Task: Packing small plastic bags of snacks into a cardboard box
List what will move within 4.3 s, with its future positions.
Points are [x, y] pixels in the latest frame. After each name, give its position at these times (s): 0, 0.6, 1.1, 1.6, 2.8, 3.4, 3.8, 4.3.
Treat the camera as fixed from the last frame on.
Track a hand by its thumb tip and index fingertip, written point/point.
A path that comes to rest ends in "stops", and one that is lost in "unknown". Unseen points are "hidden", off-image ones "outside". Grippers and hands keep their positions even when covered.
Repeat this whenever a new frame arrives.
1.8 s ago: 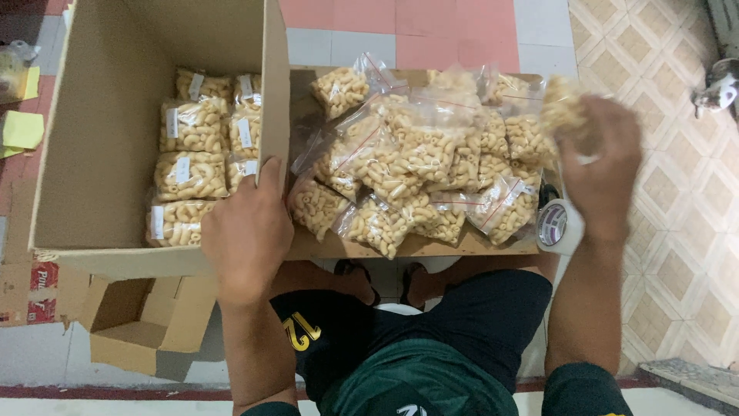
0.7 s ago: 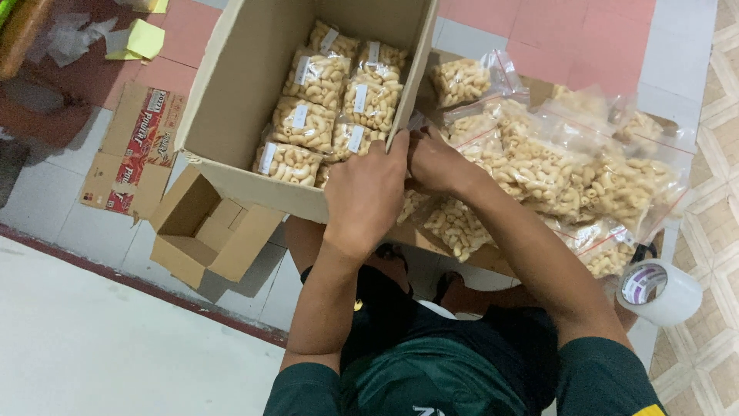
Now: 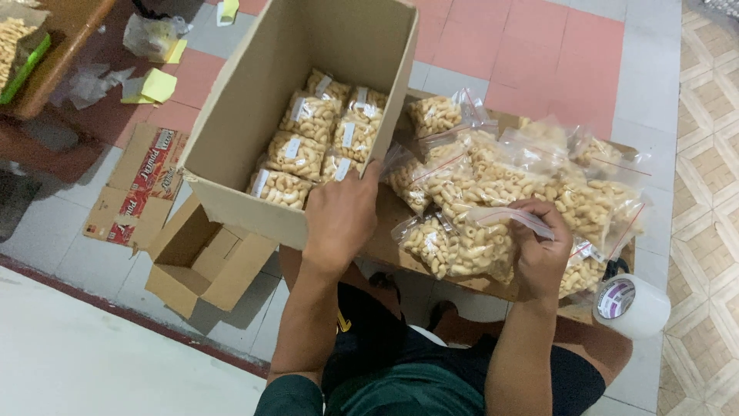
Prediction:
clear zip bag of snacks: [485, 243] [513, 270] [507, 277] [533, 273] [509, 245] [396, 176] [256, 59] [320, 64]
left hand: [361, 198]/[374, 167] [503, 262]/[503, 214] [477, 237]/[477, 236] [519, 275]/[511, 245] [500, 261]/[482, 207] [412, 207]/[382, 153] [272, 111]/[225, 69] [257, 120]/[220, 85]
right hand: [518, 212]/[525, 215] [552, 227]/[542, 233] [510, 244]/[527, 233] [541, 248]/[561, 240] [546, 261]/[553, 221] [420, 216]/[448, 156] [300, 75]/[278, 27] [331, 68]/[335, 35]

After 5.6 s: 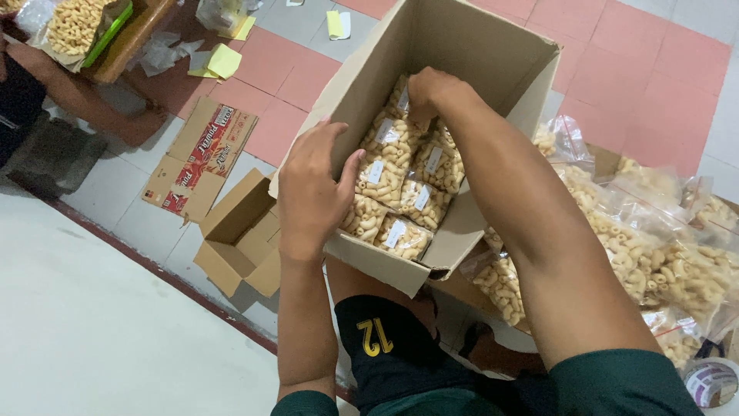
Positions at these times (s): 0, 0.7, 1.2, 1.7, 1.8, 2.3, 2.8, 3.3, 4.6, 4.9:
clear zip bag of snacks: [404, 98] [417, 108] stops
clear zip bag of snacks: [662, 284] [662, 284] [662, 284] [662, 284] [662, 284] [662, 284] [662, 284] [662, 284] [640, 264] [618, 294]
left hand: [361, 152]/[346, 129] [359, 153]/[346, 131] [358, 156]/[349, 138] [364, 158]/[353, 141] [366, 155]/[356, 136] [630, 333]/[653, 303] [606, 352]/[612, 332] [564, 309]/[570, 300] [578, 319]/[584, 309] [567, 311]/[568, 290]
right hand: [419, 127]/[430, 121] [375, 134]/[393, 120] [400, 189]/[413, 190] [551, 267]/[534, 238] [593, 290]/[568, 258] [709, 390]/[702, 350] [680, 356]/[679, 352] [668, 338]/[675, 334] [643, 314]/[636, 307] [635, 340]/[626, 336]

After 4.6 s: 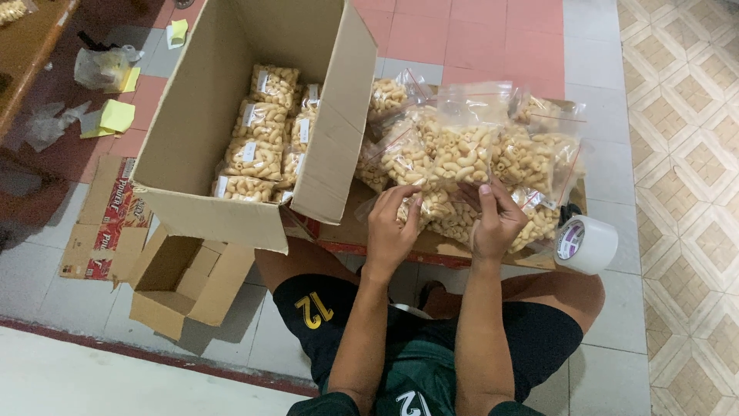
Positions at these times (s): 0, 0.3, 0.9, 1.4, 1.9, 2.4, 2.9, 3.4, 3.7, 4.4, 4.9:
clear zip bag of snacks: [468, 148] [440, 167] [422, 210] [429, 222] [430, 223] [432, 223] [431, 229] [445, 225] [429, 219] [455, 187] [431, 195]
left hand: [419, 198]/[421, 188] [401, 190]/[402, 176] [395, 195]/[393, 196] [412, 201]/[411, 200] [421, 205]/[414, 193] [427, 210]/[421, 198] [437, 219]/[431, 205] [447, 243]/[449, 210] [436, 229]/[429, 201] [389, 197]/[406, 194] [420, 209]/[414, 182]
right hand: [487, 188]/[481, 185] [480, 206]/[474, 207] [481, 217]/[464, 202] [438, 204]/[456, 181] [445, 206]/[457, 194] [438, 209]/[451, 192] [441, 212]/[447, 203] [470, 215]/[471, 214] [436, 229]/[432, 234] [467, 207]/[469, 182] [441, 202]/[445, 183]

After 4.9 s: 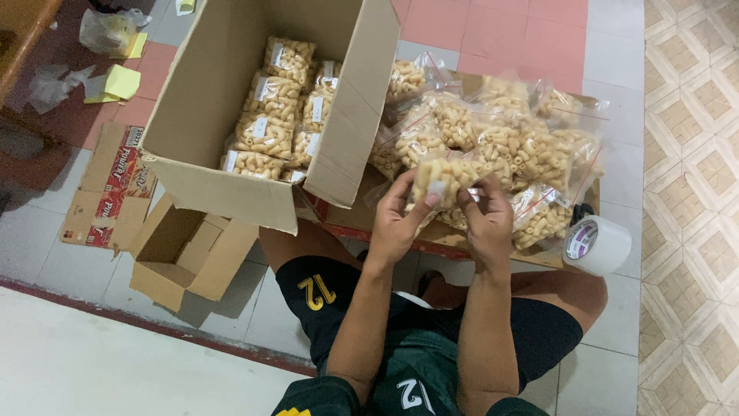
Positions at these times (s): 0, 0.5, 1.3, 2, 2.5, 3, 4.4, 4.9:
clear zip bag of snacks: [450, 183] [438, 163] [225, 3] [331, 65] [337, 74] [331, 73] [332, 57] [332, 57]
left hand: [439, 196]/[434, 168] [424, 186]/[425, 142] [217, 41]/outside [231, 121]/[241, 116] [247, 136]/[237, 132] [245, 130]/[238, 119] [282, 158]/[295, 155] [281, 130]/[285, 129]
right hand: [458, 191]/[463, 171] [431, 160]/[420, 121] [241, 1]/outside [305, 57]/[314, 39] [318, 82]/[323, 60] [318, 84]/[315, 65] [292, 138]/[300, 128] [293, 134]/[301, 128]

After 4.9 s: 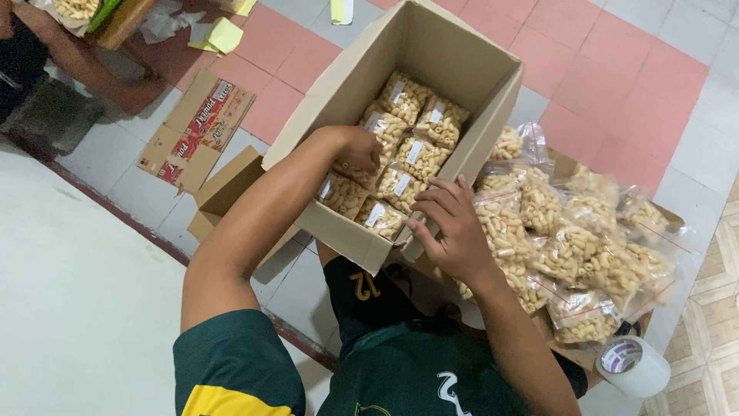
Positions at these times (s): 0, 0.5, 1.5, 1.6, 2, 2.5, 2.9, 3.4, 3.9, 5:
clear zip bag of snacks: [501, 225] [501, 225] [501, 225] [501, 225] [501, 225] [501, 225] [496, 219] [493, 216] [492, 207] [506, 201]
left hand: [375, 172]/[376, 168] [378, 159]/[382, 151] [375, 168]/[380, 159] [376, 168]/[380, 159] [462, 154]/[476, 139] [472, 208]/[477, 201] [480, 209]/[485, 202] [490, 201]/[497, 190] [506, 189]/[517, 180] [547, 185]/[552, 175]
right hand: [406, 219]/[411, 212] [409, 223]/[412, 209] [407, 213]/[410, 206] [406, 215]/[411, 206] [461, 214]/[469, 182] [559, 230]/[569, 219] [494, 247]/[523, 206] [511, 228]/[519, 204] [505, 233]/[515, 202] [524, 202]/[546, 185]

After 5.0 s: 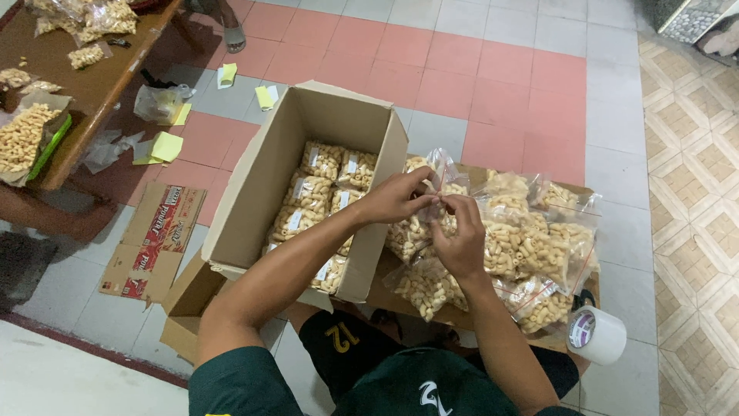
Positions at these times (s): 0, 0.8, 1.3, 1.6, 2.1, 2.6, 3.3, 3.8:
clear zip bag of snacks: [425, 220] [428, 199] [423, 195] [426, 195] [424, 191] [425, 194] [427, 194] [436, 196]
left hand: [438, 199]/[439, 189] [424, 174]/[431, 175] [415, 165]/[422, 168] [416, 169]/[423, 168] [412, 170]/[418, 166] [415, 170]/[421, 166] [415, 168]/[429, 165] [424, 173]/[430, 175]
right hand: [434, 217]/[442, 198] [432, 200]/[440, 185] [432, 184]/[430, 179] [439, 183]/[438, 178] [420, 192]/[435, 175] [454, 182]/[447, 176] [441, 193]/[450, 188] [459, 190]/[499, 171]

